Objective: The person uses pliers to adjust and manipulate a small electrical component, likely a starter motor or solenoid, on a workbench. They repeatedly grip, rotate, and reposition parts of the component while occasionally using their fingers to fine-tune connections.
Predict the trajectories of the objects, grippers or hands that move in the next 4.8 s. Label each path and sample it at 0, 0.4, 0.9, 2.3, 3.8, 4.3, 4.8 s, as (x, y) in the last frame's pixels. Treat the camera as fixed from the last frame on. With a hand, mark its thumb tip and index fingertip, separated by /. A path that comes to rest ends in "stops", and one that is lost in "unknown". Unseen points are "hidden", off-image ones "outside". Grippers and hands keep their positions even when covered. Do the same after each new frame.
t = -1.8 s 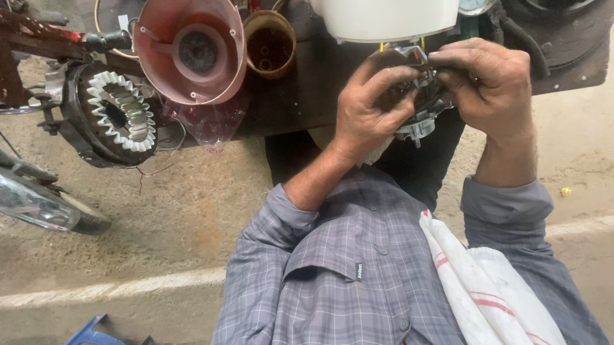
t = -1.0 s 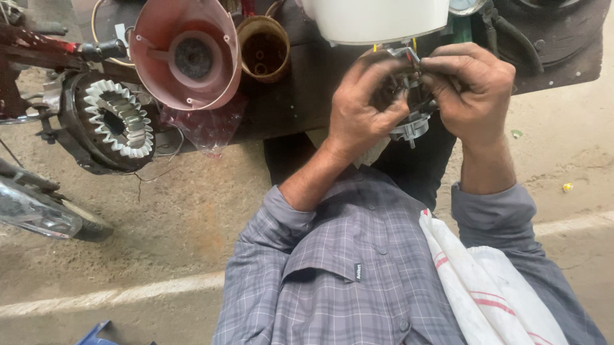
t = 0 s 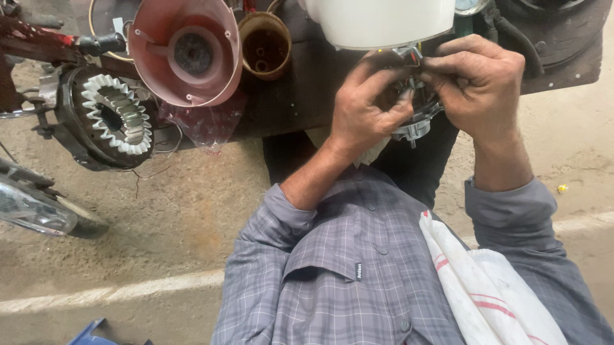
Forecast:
left hand: (409, 95)/(409, 70) (409, 94)/(409, 70) (409, 94)/(409, 68) (413, 91)/(404, 77) (402, 93)/(397, 87) (391, 86)/(392, 77) (398, 83)/(397, 76)
right hand: (427, 69)/(428, 62) (429, 73)/(429, 62) (427, 71)/(427, 65) (387, 103)/(419, 63) (383, 103)/(415, 70) (381, 109)/(417, 70) (385, 108)/(414, 66)

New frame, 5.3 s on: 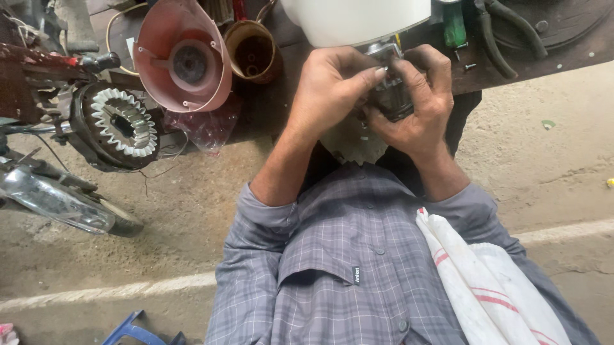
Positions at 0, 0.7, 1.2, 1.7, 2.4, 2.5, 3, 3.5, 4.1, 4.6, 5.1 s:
left hand: (380, 72)/(379, 69) (374, 84)/(379, 66) (380, 79)/(376, 66) (385, 83)/(382, 71) (381, 89)/(378, 74) (381, 89)/(378, 75) (382, 88)/(379, 76) (383, 87)/(380, 74) (384, 86)/(379, 75) (379, 87)/(377, 74) (378, 85)/(375, 67)
right hand: (369, 102)/(393, 58) (368, 102)/(393, 58) (373, 99)/(394, 57) (366, 101)/(399, 57) (405, 76)/(402, 69) (402, 76)/(400, 69) (398, 68)/(399, 64) (398, 72)/(398, 64) stops

